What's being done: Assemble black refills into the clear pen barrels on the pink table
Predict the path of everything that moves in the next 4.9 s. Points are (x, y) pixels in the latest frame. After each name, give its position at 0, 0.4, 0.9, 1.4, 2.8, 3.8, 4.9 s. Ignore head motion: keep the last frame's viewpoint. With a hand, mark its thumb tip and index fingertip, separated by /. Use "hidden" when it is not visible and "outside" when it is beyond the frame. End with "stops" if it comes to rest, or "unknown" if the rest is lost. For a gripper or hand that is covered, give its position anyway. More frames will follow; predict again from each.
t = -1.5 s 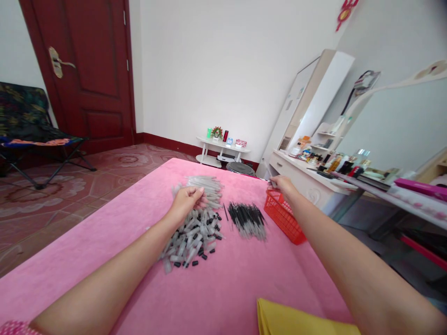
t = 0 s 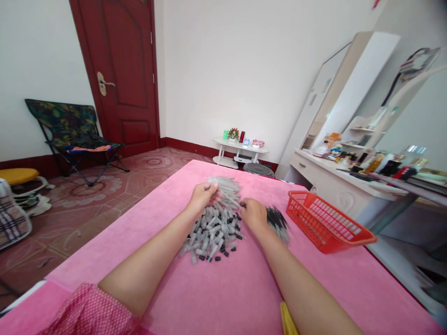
clear pen barrel: (210, 187) (225, 196) (215, 192) (211, 191) (209, 190) (211, 192) (214, 191)
black pen refill: hidden hidden hidden hidden (249, 216) (242, 212) (247, 196)
left hand: (221, 184)/(220, 191) (230, 192)/(229, 193) (218, 189)/(219, 191) (216, 188)/(216, 188) (212, 185)/(212, 187) (213, 186)/(215, 184) (219, 188)/(220, 189)
right hand: (244, 209)/(242, 206) (242, 207)/(241, 205) (251, 215)/(252, 215) (254, 213)/(254, 215) (249, 217)/(253, 222) (243, 214)/(241, 213) (246, 199)/(243, 194)

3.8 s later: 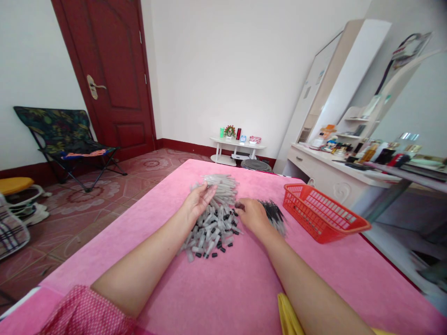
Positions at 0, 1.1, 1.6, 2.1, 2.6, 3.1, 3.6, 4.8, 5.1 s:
clear pen barrel: (205, 190) (208, 189) (213, 190) (215, 191) (215, 191) (218, 190) (217, 191) (198, 181) (203, 183)
black pen refill: (237, 207) (241, 192) (238, 194) (237, 193) (236, 193) (233, 193) hidden hidden hidden
left hand: (207, 184)/(209, 182) (213, 185)/(214, 186) (219, 186)/(219, 188) (222, 187)/(218, 189) (222, 187)/(219, 188) (223, 187)/(220, 190) (223, 188)/(220, 190) (201, 181)/(205, 178) (209, 183)/(208, 180)
right hand: (238, 210)/(237, 209) (240, 194)/(236, 190) (239, 197)/(235, 192) (238, 196)/(236, 194) (239, 194)/(238, 195) (239, 193)/(238, 198) (240, 192)/(238, 204) (236, 217)/(229, 214) (235, 219)/(229, 215)

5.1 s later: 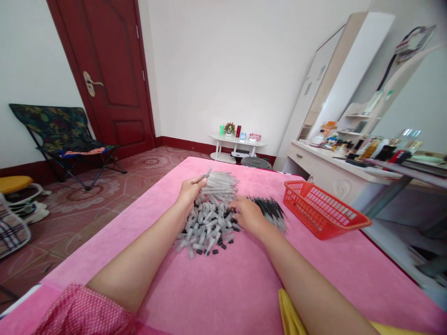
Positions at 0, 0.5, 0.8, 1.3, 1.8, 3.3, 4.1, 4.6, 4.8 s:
clear pen barrel: (203, 180) (209, 186) (211, 187) (220, 192) (225, 191) (228, 192) (267, 175) (320, 195) (313, 187)
translucent pen cap: hidden hidden (239, 207) (251, 184) (249, 188) (247, 186) (292, 170) hidden hidden
left hand: (209, 180)/(208, 176) (216, 186)/(217, 183) (219, 189)/(220, 184) (225, 198)/(227, 192) (229, 197)/(231, 192) (232, 191)/(237, 195) (193, 185)/(193, 193) stops
right hand: (236, 216)/(229, 212) (233, 220)/(230, 215) (237, 212)/(235, 208) (249, 188)/(247, 181) (247, 187)/(249, 187) (240, 186)/(241, 191) (283, 172)/(284, 172) (323, 198)/(324, 198) (308, 189)/(309, 189)

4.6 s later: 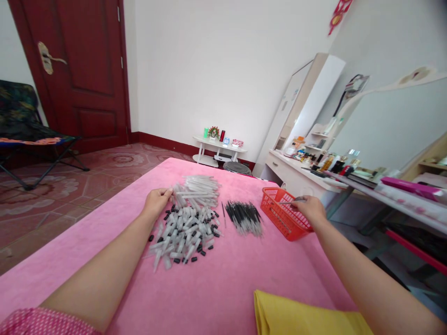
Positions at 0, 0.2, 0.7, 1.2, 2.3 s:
clear pen barrel: hidden hidden (174, 191) (180, 190) (188, 186)
left hand: (174, 190)/(174, 198) (174, 190)/(175, 198) (175, 190)/(175, 199) (182, 184)/(183, 193) (192, 180)/(197, 183)
right hand: (293, 204)/(294, 204) (282, 195)/(282, 195) (214, 206)/(211, 202) (214, 204)/(214, 205) (229, 220)/(227, 213)

